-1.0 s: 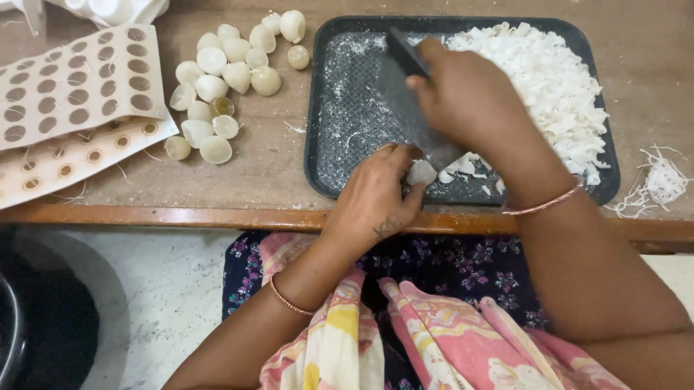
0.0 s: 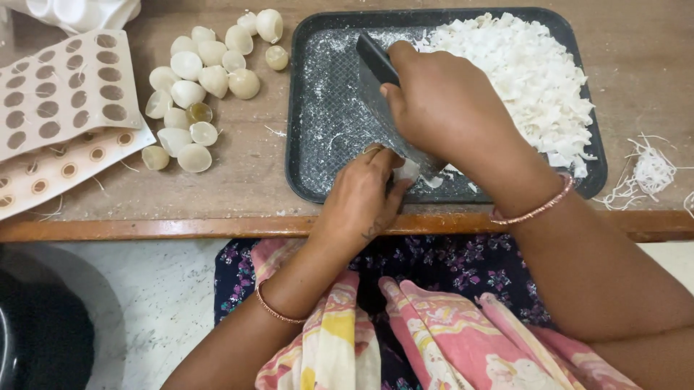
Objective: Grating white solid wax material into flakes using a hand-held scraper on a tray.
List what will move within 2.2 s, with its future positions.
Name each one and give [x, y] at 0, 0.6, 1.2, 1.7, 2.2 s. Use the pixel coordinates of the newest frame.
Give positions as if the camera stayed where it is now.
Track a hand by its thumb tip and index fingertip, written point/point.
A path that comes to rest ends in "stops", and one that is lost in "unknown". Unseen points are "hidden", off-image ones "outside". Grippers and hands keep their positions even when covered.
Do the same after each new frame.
metal scraper with black handle: [384, 100] [426, 101] [394, 98] [399, 92] [413, 108]
left hand: [406, 177]/[398, 163] [409, 191]/[403, 168] [407, 183]/[397, 167] stops
right hand: [389, 90]/[406, 70] [434, 87]/[444, 70] [411, 96]/[432, 76] [397, 79]/[409, 73] [421, 101]/[436, 85]

